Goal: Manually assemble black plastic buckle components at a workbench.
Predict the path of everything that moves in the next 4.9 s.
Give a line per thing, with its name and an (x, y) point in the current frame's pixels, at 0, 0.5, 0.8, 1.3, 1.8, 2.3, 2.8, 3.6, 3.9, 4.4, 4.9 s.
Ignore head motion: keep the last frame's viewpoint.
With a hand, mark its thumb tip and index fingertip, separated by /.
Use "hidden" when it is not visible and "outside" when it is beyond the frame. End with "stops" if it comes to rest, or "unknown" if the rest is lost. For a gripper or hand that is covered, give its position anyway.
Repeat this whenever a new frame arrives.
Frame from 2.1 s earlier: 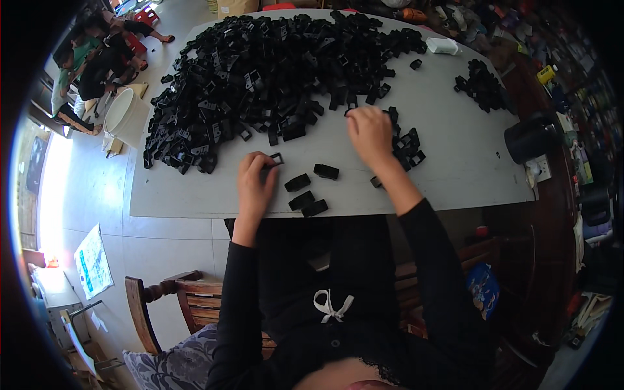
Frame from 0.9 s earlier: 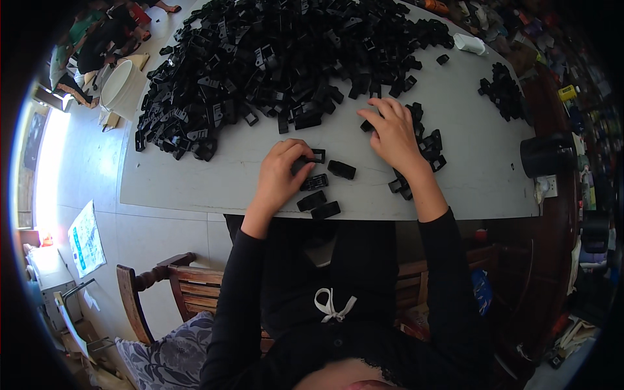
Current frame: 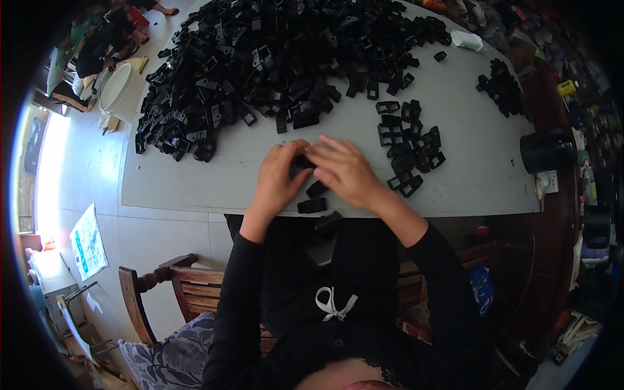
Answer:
black buckle frame: (303, 162) (326, 187) stops
black buckle frame: hidden hidden (278, 139) (302, 162) (300, 160) (295, 162) (312, 181) stops
black buckle lever: hidden hidden (343, 105) (359, 126) hidden hidden hidden hidden hidden hidden hidden
left hand: (306, 170)/(304, 145) (280, 125)/(267, 125) (281, 151)/(270, 146) (290, 168)/(300, 149) (303, 169)/(302, 150) (300, 169)/(299, 152) (309, 159)/(312, 149) (329, 147)/(330, 137) (318, 160)/(318, 148) (316, 164)/(318, 136) (322, 167)/(327, 141)
right hand: (319, 165)/(313, 144) (333, 95)/(332, 78) (347, 108)/(347, 97) (357, 134)/(358, 120) (315, 165)/(307, 150) (308, 187)/(305, 163) (344, 94)/(335, 87) (356, 142)/(362, 136) (350, 144)/(350, 133) (326, 157)/(319, 150) (337, 159)/(330, 149)

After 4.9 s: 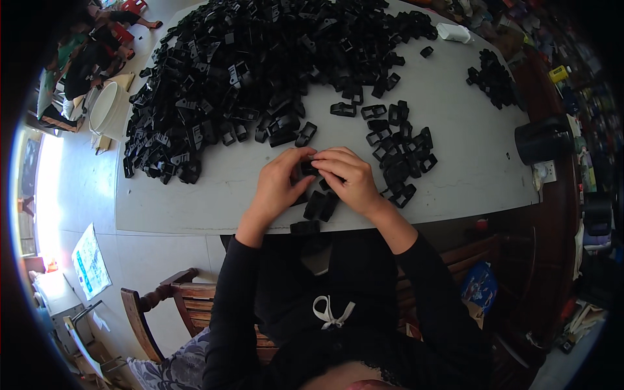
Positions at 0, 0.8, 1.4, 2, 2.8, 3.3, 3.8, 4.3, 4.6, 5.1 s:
black buckle frame: (306, 134) (306, 134) (306, 134) (306, 134) (322, 165) (323, 180) (316, 191) (321, 207) stops
black buckle lever: hidden hidden hidden hidden (383, 102) (337, 180) hidden hidden hidden hidden
black buckle frame: hidden hidden hidden hidden (281, 142) (281, 142) (281, 142) (281, 142) (284, 144) (302, 175)
black buckle lever: hidden hidden hidden hidden hidden hidden hidden (376, 134) (356, 142) (321, 167)
left hand: (310, 179)/(312, 152) (306, 183)/(311, 163) (308, 182)/(311, 161) (308, 244)/(309, 228) (314, 170)/(313, 157) (320, 188)/(322, 171) (316, 198)/(319, 179) (308, 200)/(309, 180) (274, 153)/(277, 139) (304, 185)/(307, 148)
right hand: (324, 171)/(315, 161) (323, 174)/(317, 165) (324, 180)/(314, 169) (360, 178)/(351, 170) (383, 112)/(385, 101) (340, 187)/(336, 170) (330, 194)/(322, 185) (365, 159)/(366, 147) (365, 146)/(364, 135) (326, 175)/(322, 158)

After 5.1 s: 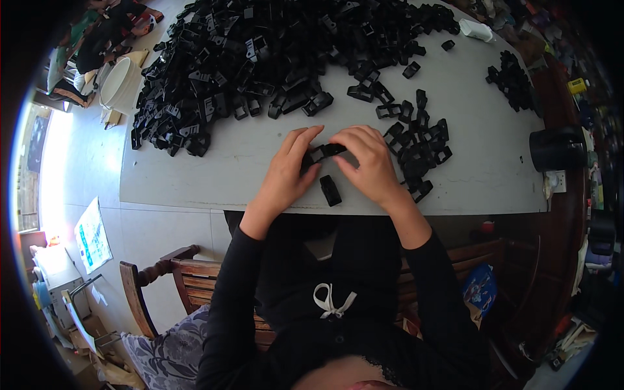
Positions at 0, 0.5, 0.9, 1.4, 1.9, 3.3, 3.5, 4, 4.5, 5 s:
black buckle frame: (331, 190) (331, 190) (330, 203) hidden hidden hidden hidden hidden hidden hidden
handful of black buckle parts: hidden hidden (187, 141) (187, 130) (266, 134) (313, 116) (340, 120) hidden hidden hidden
left hand: (315, 166)/(322, 128) (320, 168)/(322, 122) (286, 164)/(286, 131) (199, 126)/(180, 107) (282, 147)/(268, 121) (310, 115)/(295, 92) (331, 104)/(329, 87) (257, 121)/(262, 106) (283, 154)/(290, 142) (320, 195)/(335, 180)
right hand: (339, 157)/(337, 139) (324, 164)/(316, 151) (326, 182)/(320, 155) (317, 237)/(307, 222) (327, 217)/(324, 207) (348, 148)/(342, 140) (381, 131)/(376, 128) (350, 142)/(341, 135) (331, 127)/(321, 127) (383, 188)/(386, 186)

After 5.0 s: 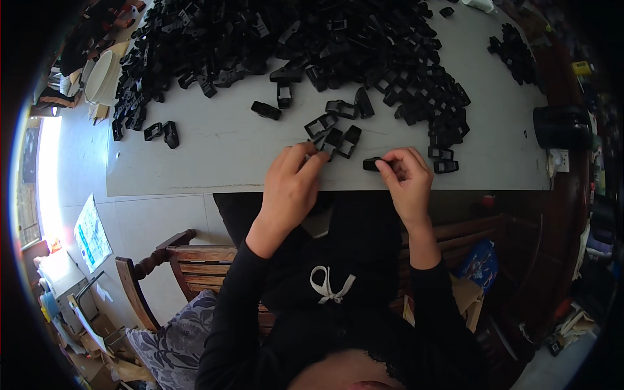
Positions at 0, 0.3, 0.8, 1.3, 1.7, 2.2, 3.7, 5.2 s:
black buckle frame: (331, 142) (334, 144) (322, 170) (309, 171) hidden hidden hidden hidden
black buckle frame: (321, 125) (321, 125) (321, 125) (321, 125) (321, 125) (321, 125) (321, 125) (304, 173)
left hand: (310, 170)/(326, 153) (304, 161)/(324, 142) (313, 180)/(318, 161) (314, 184)/(321, 147) (309, 200)/(312, 164) (272, 128)/(274, 108) (300, 173)/(300, 158) (312, 182)/(315, 138)
right hand: (380, 159)/(383, 157) (377, 169)/(385, 156) (372, 180)/(376, 159) (335, 183)/(322, 168) (308, 166)/(308, 154) (315, 104)/(315, 83) (310, 83)/(320, 78) (314, 178)/(304, 170)

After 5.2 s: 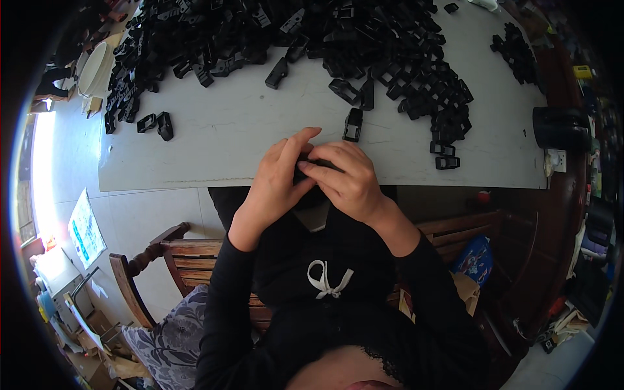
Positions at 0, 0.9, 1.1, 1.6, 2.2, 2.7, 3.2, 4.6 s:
black buckle frame: (353, 125) (353, 125) (353, 125) (353, 125) (354, 124) (333, 147) (327, 174) hidden
black buckle lever: hidden hidden hidden (332, 65) (391, 102) (349, 147) hidden hidden
black buckle frame: (277, 73) (277, 73) (277, 73) (277, 73) (277, 73) (277, 73) (277, 73) (302, 150)
left hand: (312, 175)/(317, 129) (307, 176)/(319, 126) (311, 181)/(321, 128) (324, 210)/(327, 188) (337, 135)/(356, 119) (329, 158)/(336, 138) (315, 173)/(317, 150) (313, 157)/(320, 114)
right hand: (315, 171)/(305, 162) (315, 181)/(304, 169) (326, 186)/(311, 172) (333, 78)/(332, 72) (388, 112)/(398, 100) (351, 155)/(343, 142) (344, 151)/(340, 132) (320, 149)/(309, 141)

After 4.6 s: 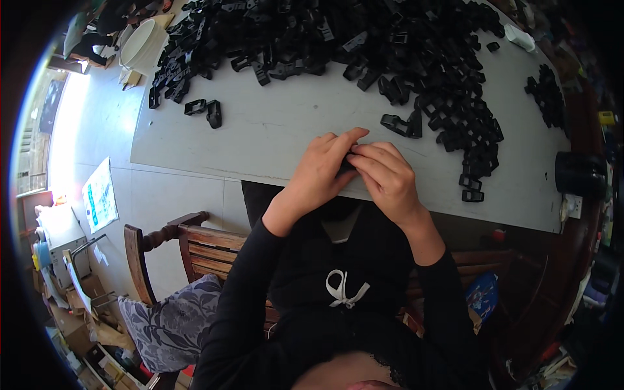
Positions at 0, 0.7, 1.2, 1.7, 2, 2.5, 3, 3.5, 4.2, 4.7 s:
black buckle frame: (347, 163) (353, 170) (346, 186) (349, 192) hidden hidden hidden hidden hidden hidden
handful of black buckle parts: hidden hidden (377, 60) (352, 99) (381, 118) stops
black buckle frame: hidden hidden hidden hidden (367, 156) (367, 156) (351, 183) (336, 175) (328, 186) (322, 190)
black buckle lever: hidden hidden hidden hidden hidden hidden (355, 160) (365, 161) (342, 185) hidden
left hand: (351, 171)/(366, 132) (344, 180)/(358, 141) (339, 196)/(348, 177) (340, 200)/(351, 182) (337, 223)/(349, 207) (357, 177)/(353, 159) (339, 182)/(346, 164) (336, 194)/(340, 181) (328, 196)/(327, 165) (327, 197)/(328, 164)
right hand: (360, 165)/(352, 155) (378, 169)/(364, 150) (381, 45)/(386, 29) (356, 91)/(356, 70) (382, 110)/(373, 89) (372, 143)/(363, 135) (368, 162)/(360, 148) (374, 170)/(372, 150) (348, 193)/(343, 179) (345, 202)/(338, 184)

